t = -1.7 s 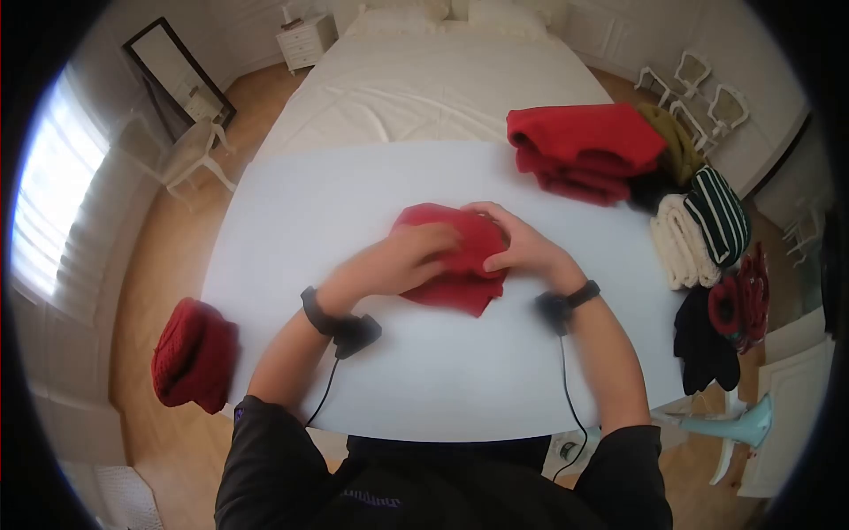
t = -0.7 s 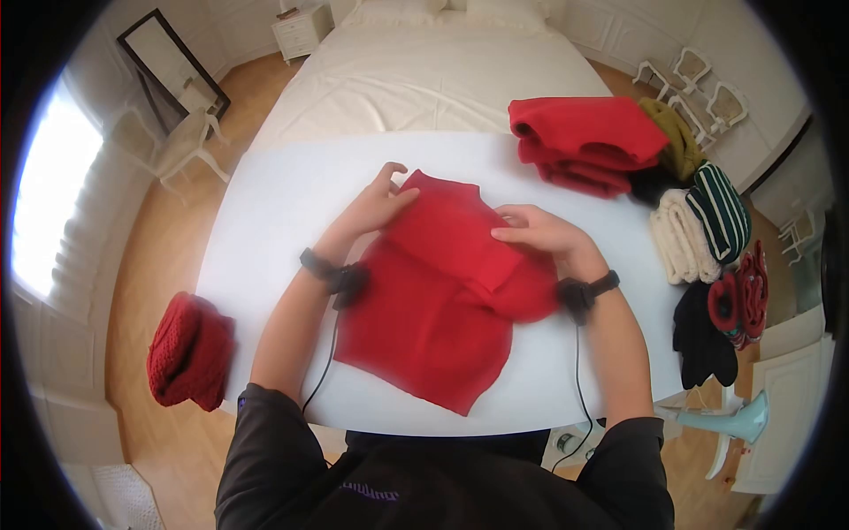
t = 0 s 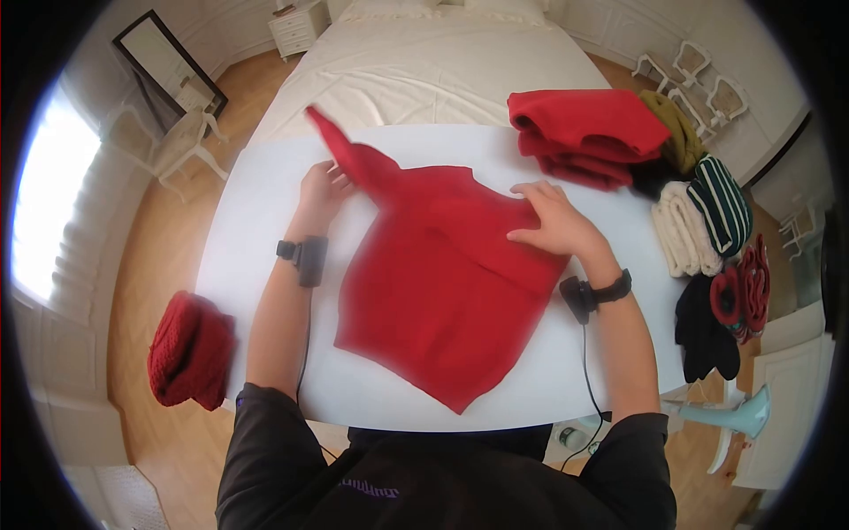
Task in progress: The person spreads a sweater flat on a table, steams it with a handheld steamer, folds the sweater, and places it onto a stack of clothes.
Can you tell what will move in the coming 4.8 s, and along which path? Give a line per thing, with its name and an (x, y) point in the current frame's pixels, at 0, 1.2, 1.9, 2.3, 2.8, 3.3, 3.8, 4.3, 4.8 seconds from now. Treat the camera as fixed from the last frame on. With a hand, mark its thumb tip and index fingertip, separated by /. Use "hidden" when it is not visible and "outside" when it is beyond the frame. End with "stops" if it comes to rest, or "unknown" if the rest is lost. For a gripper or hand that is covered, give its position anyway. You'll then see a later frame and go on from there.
red knit sweater: (444, 278) (444, 278) (478, 279) (478, 279) (480, 280) (480, 284) (477, 291) stops
left hand: (338, 153)/(351, 151) (439, 230)/(434, 181) (444, 258)/(435, 198) (403, 245)/(391, 193) (460, 328)/(474, 249) (472, 307)/(476, 233) (448, 376)/(469, 300) (431, 368)/(448, 303) (319, 260)/(313, 225)
right hand: (515, 234)/(515, 198) (556, 273)/(557, 232) (533, 277)/(528, 228) (570, 270)/(569, 221) (523, 284)/(515, 228) (502, 298)/(491, 239) (507, 375)/(489, 318) (518, 386)/(501, 327) (621, 266)/(627, 231)

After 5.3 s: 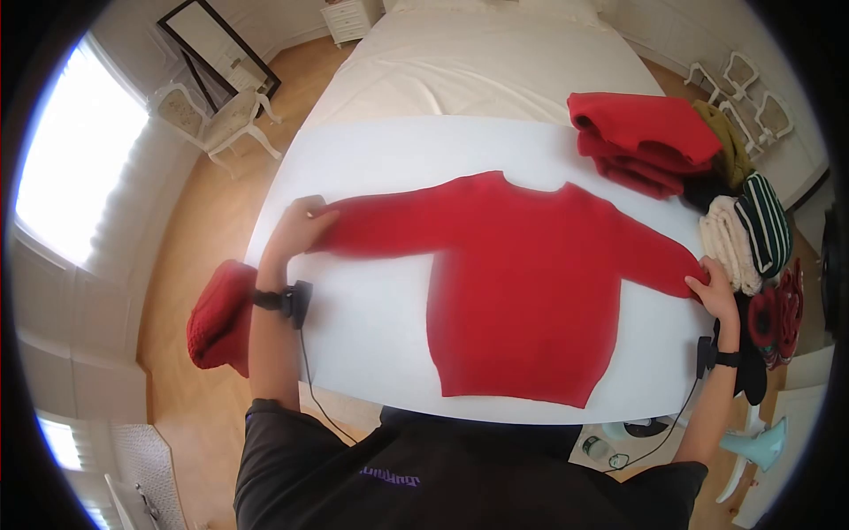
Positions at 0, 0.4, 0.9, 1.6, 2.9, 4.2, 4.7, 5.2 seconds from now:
red knit sweater: (524, 285) (525, 284) (528, 286) (524, 265) (526, 288) (530, 258) (532, 259) (536, 266)
left hand: (335, 213)/(324, 220) (461, 171)/(459, 152) (543, 263)/(549, 232) (531, 333)/(542, 288) (425, 351)/(449, 335) (526, 305)/(534, 225) (486, 313)/(509, 254) (455, 290)/(480, 257)
right hand: (690, 280)/(700, 272) (701, 265)/(705, 263) (709, 250)/(710, 248) (498, 213)/(497, 211) (630, 372)/(618, 354) (549, 290)/(551, 234) (582, 331)/(583, 278) (618, 331)/(603, 281)

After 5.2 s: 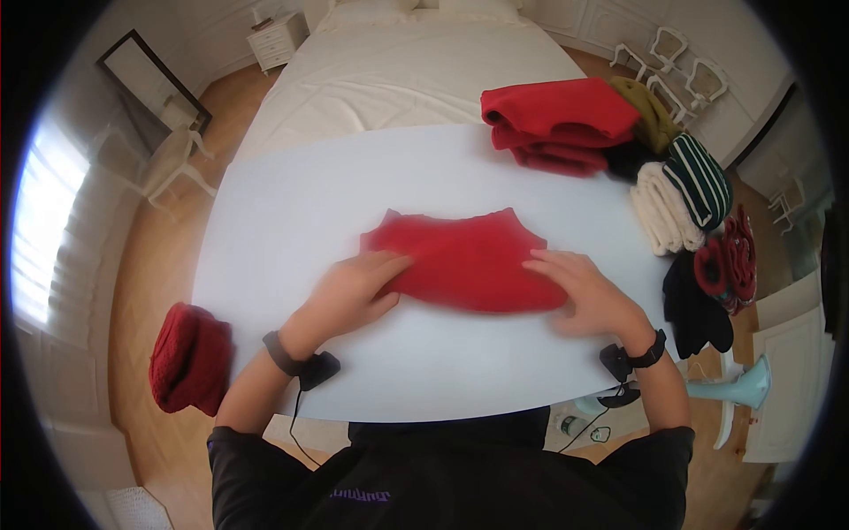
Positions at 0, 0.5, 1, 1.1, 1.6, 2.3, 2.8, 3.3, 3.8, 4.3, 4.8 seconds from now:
red knit sweater: (462, 262) (458, 274) (505, 278) (520, 245) (553, 82) (550, 83) (445, 314) (449, 313) (447, 263) (443, 276) (445, 267)
left hand: (388, 299)/(406, 263) (367, 324)/(399, 280) (391, 241)/(403, 227) (404, 169)/(423, 173) (456, 19)/(468, 30) (476, 47)/(461, 48) (360, 302)/(353, 261) (370, 364)/(388, 340) (370, 170)/(371, 171) (416, 259)/(431, 229) (262, 217)/(264, 215)
right hand: (557, 310)/(531, 265) (553, 313)/(540, 286) (649, 233)/(650, 203) (660, 189)/(658, 166) (646, 44)/(643, 49) (608, 53)/(617, 50) (522, 291)/(524, 259) (527, 355)/(515, 342) (520, 155)/(523, 159) (459, 286)/(427, 257) (623, 215)/(624, 200)

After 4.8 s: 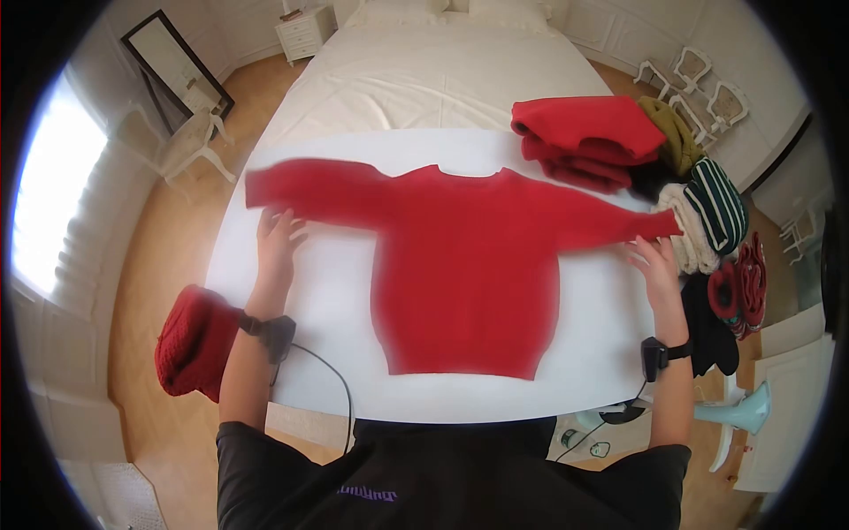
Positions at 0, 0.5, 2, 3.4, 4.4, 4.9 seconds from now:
red knit sweater: (467, 272) (466, 274) (467, 292) (463, 285) stops
light blue handheld steamer: (743, 412) (743, 412) (745, 413) (506, 329) (388, 303) (397, 273)
left hand: (287, 206)/(289, 204) (417, 296)/(397, 229) (516, 326)/(527, 259) (497, 418)/(526, 389) (487, 432)/(525, 399) (486, 443)/(527, 403)
right hand: (644, 234)/(645, 219) (581, 265)/(589, 225) (723, 406)/(724, 411) (596, 374)/(579, 314) (506, 344)/(468, 289) (515, 316)/(486, 252)

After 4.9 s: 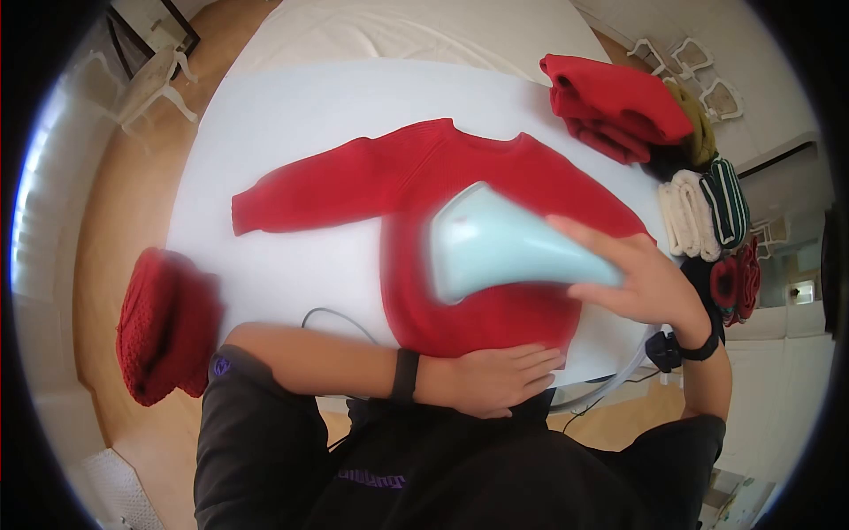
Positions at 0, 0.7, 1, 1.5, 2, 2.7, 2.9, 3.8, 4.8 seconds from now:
light blue handheld steamer: (507, 248) (549, 185) (502, 151) (458, 185) (311, 178) (529, 161) (564, 178) (663, 266) (589, 238)
left hand: (508, 415)/(551, 373) (504, 416)/(552, 372) (504, 414)/(552, 374) (501, 411)/(552, 372) (496, 412)/(553, 375) (517, 384)/(511, 367) (519, 214)/(514, 195) (515, 233)/(505, 146) (495, 397)/(537, 336)
right hand: (577, 291)/(554, 218) (587, 225)/(583, 174) (545, 187)/(541, 138) (511, 214)/(493, 154) (350, 191)/(337, 140) (572, 213)/(567, 157) (597, 215)/(590, 165) (678, 309)/(687, 268) (625, 290)/(627, 234)

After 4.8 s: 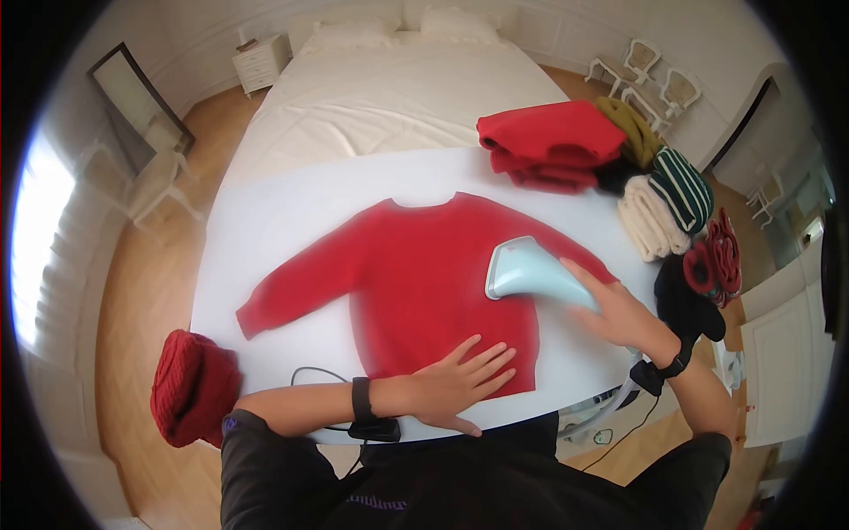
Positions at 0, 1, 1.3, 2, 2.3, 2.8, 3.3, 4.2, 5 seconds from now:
light blue handheld steamer: (533, 274) (515, 216) (468, 279) (465, 272) (532, 336) (423, 287) (401, 287) (436, 307) (543, 356)
left hand: (479, 432)/(509, 372) (507, 422)/(532, 364) (508, 422)/(532, 363) (503, 428)/(531, 370) (499, 431)/(533, 392) (482, 450)/(532, 397) (483, 451)/(533, 395) unknown
right hand: (579, 310)/(569, 259) (546, 239)/(545, 202) (522, 300)/(500, 250) (522, 309)/(500, 252) (585, 367)/(566, 310) (471, 315)/(448, 258) (460, 309)/(433, 256) (493, 336)/(469, 280) (596, 392)/(574, 335)

